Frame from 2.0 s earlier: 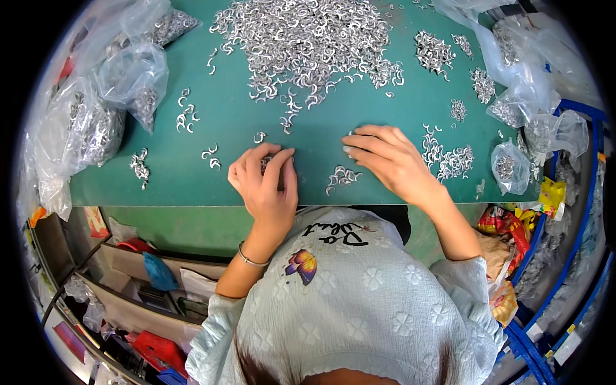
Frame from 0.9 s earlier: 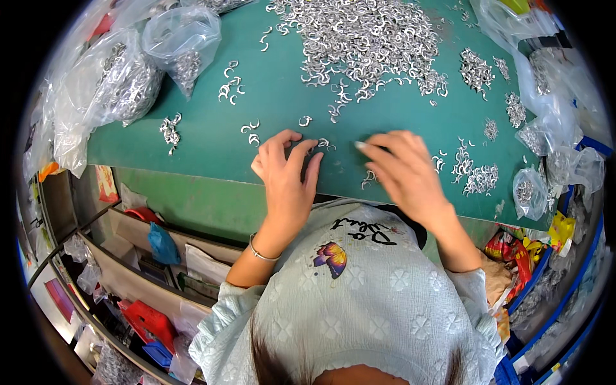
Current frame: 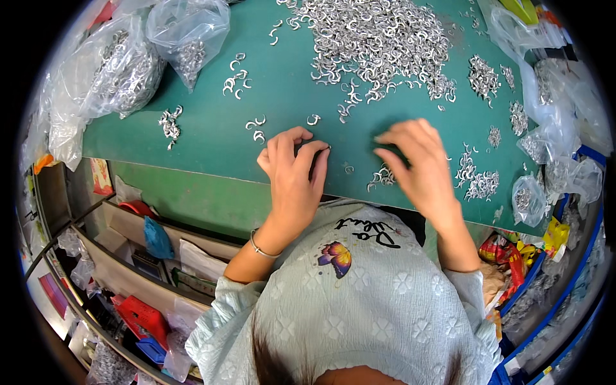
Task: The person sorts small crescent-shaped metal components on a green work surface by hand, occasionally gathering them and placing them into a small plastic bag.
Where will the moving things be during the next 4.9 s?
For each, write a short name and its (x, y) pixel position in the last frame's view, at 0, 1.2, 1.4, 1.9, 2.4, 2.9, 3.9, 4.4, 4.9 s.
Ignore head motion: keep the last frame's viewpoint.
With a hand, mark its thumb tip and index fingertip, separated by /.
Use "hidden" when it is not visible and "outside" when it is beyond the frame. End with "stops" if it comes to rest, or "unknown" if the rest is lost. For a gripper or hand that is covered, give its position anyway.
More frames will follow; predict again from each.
small silver metal piece: hidden hidden hidden hidden (374, 115) (392, 109) (479, 103) (513, 79) hidden
right hand: (382, 153)/(386, 143) (360, 118)/(360, 108) (372, 111)/(371, 101) (379, 114)/(378, 101) (377, 125)/(380, 115) (397, 115)/(399, 109) (477, 104)/(482, 103) (513, 80)/(515, 79) (379, 145)/(378, 130)

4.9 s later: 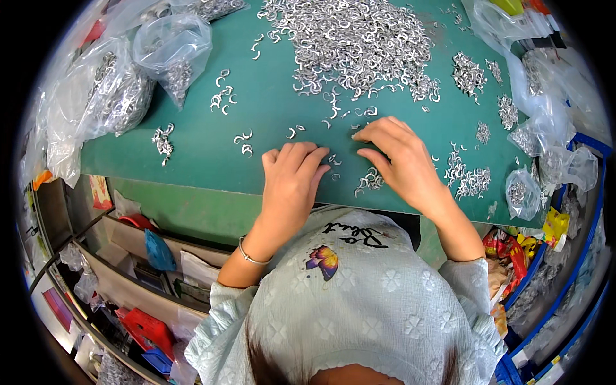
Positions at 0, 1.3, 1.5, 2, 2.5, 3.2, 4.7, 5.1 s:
handful of small metal pieces: hidden hidden hidden (299, 224) (311, 204) hidden hidden (316, 186)
silver metal crescent: hidden hidden hidden hidden hidden (314, 156) (533, 210) (522, 181)
left hand: (323, 168)/(327, 153) (328, 183)/(326, 174) (309, 182)/(306, 175) (318, 209)/(322, 208) (316, 188)/(337, 191) (322, 217)/(338, 211) (310, 169)/(321, 166) (325, 157)/(333, 143)
right hand: (364, 151)/(362, 135) (343, 165)/(340, 152) (339, 165)/(333, 154) (335, 174)/(329, 159) (324, 207)/(313, 198) (323, 162)/(322, 152) (530, 210)/(535, 211) (519, 182)/(526, 182)

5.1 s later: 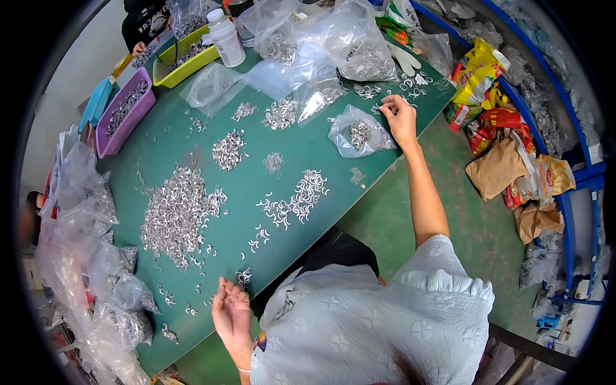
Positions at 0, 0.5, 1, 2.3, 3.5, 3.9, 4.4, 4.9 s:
handful of small metal pieces: (234, 302) (238, 269) (251, 194) hidden hidden hidden hidden hidden
left hand: (221, 286)/(221, 275) (229, 260)/(232, 244) (233, 191)/(251, 176) (187, 279)/(181, 268) (266, 273)/(250, 263) (258, 287)/(243, 279) (272, 298)/(281, 291) (260, 286)/(287, 275)
right hand: (381, 109)/(385, 101) (398, 112)/(396, 107) (404, 118)/(402, 113) (398, 124)/(401, 116) (275, 252)/(263, 245) (269, 252)/(255, 243) (263, 272)/(248, 268) (260, 281)/(237, 276)

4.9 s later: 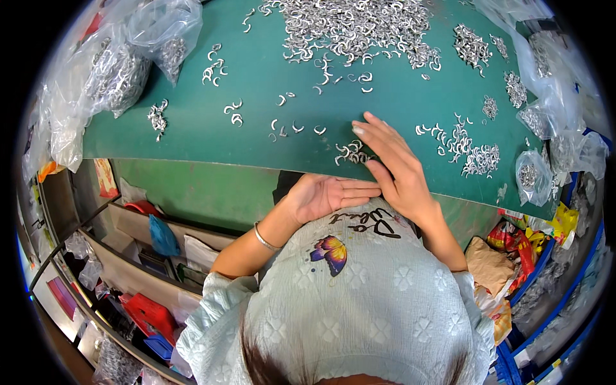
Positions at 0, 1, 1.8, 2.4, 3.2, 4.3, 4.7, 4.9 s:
left hand: (340, 162)/(371, 178) (342, 163)/(374, 179) (327, 181)/(336, 188) (288, 146)/(278, 124) (286, 141)/(286, 123) (283, 147)/(276, 131) (279, 141)/(277, 133) (277, 140)/(275, 131)
right hand: (364, 166)/(354, 137) (380, 152)/(372, 129) (356, 180)/(354, 137) (325, 177)/(310, 128) (331, 174)/(313, 135) (312, 163)/(298, 126) (385, 151)/(383, 115) (421, 157)/(425, 126)

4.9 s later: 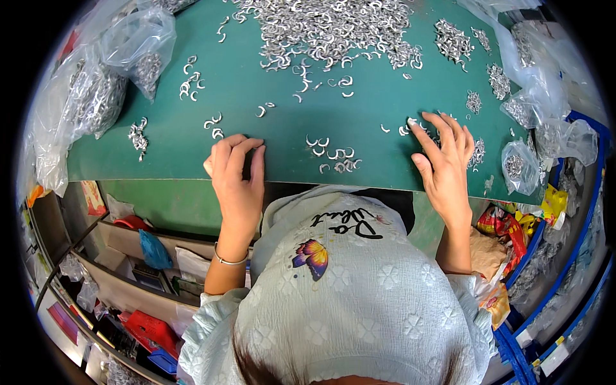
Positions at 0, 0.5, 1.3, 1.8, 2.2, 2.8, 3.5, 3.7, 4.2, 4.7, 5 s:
small cluster of metal crescents: (335, 156) (335, 156) (335, 156) (335, 156) (335, 156) (333, 156) (332, 154) (324, 151) (316, 149) (285, 149) (223, 129)
thin metal ring: (263, 143) (257, 145) (425, 109) (457, 106) (457, 106) (457, 106) (457, 106) (457, 106) (457, 106) hidden hidden
left hand: (260, 150)/(258, 142) (260, 152)/(250, 130) (414, 113)/(416, 106) (413, 96)/(421, 86) (325, 177)/(325, 140) (323, 170)/(325, 144) (309, 166)/(315, 142) (312, 165)/(320, 145) (301, 168)/(292, 131) (284, 174)/(272, 141) (235, 146)/(202, 119)
right hand: (406, 157)/(409, 125) (406, 159)/(416, 126) (456, 146)/(463, 134) (452, 150)/(460, 136) (361, 177)/(362, 153) (352, 169)/(354, 155) (357, 163)/(358, 147) (362, 161)/(364, 145) (343, 170)/(340, 140) (296, 163)/(285, 137) (243, 143)/(234, 125)

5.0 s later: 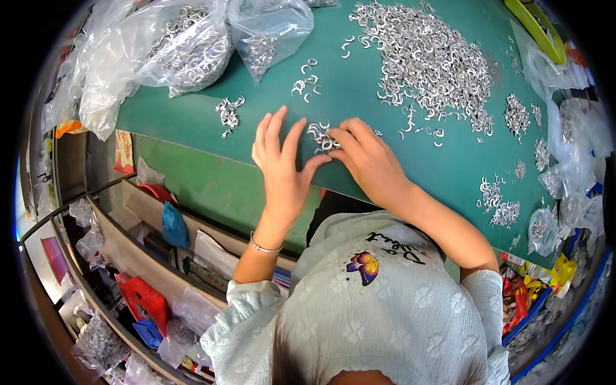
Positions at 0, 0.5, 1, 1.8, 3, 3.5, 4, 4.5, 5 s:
small cluster of metal crescents: (323, 138) (319, 102) (306, 97) stops
bunch of silver metal crescents: hidden hidden hidden hidden hidden hidden hidden (425, 146) (412, 151)
left hand: (322, 156)/(305, 121) (324, 118)/(317, 85) (360, 135)/(365, 121) (374, 159)/(385, 146) (386, 137)/(395, 127) (363, 153)/(365, 145) (379, 181)/(382, 162) (365, 140)/(377, 116) (373, 150)/(392, 130)
right hand: (335, 156)/(334, 137) (376, 110)/(375, 91) (415, 157)/(420, 126) (408, 172)/(419, 131) (418, 148)/(420, 142) (386, 171)/(389, 166) (407, 156)/(409, 137) (420, 168)/(422, 133) (416, 189)/(423, 148)

